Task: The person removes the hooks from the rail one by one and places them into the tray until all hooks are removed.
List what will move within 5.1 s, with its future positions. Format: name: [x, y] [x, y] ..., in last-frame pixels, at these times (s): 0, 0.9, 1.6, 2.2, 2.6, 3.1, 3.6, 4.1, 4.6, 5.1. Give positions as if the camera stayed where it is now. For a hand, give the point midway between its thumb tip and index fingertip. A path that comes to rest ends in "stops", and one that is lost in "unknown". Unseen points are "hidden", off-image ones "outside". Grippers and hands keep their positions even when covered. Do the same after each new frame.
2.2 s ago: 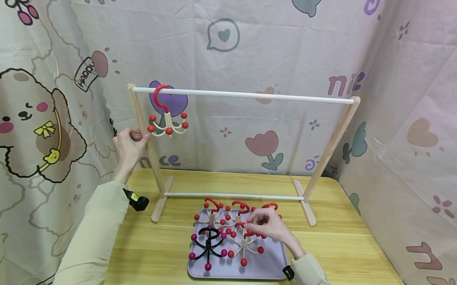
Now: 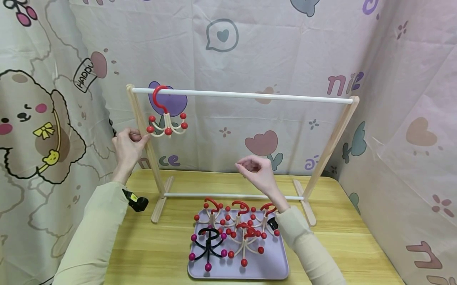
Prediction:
cream multi-prong hanger with red hook: [167, 117] [167, 117] [167, 117] [167, 117] [163, 118] [163, 118] [162, 114] [172, 113] [198, 134] [223, 153]
right hand: [233, 167] [205, 136] [175, 115] [153, 105] [150, 104] [150, 104] [154, 98] [168, 100] [197, 124] [224, 144]

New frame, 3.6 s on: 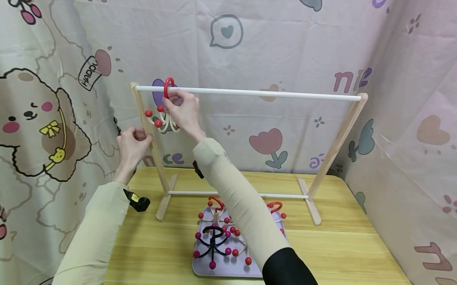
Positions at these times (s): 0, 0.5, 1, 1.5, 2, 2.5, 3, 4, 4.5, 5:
cream multi-prong hanger with red hook: [166, 112] [176, 112] [202, 133] [227, 152] [252, 176] [276, 199] [286, 220] [281, 242] [278, 245] [277, 246]
right hand: [157, 96] [172, 98] [201, 122] [228, 143] [256, 168] [282, 193] [292, 214] [288, 237] [285, 241] [284, 241]

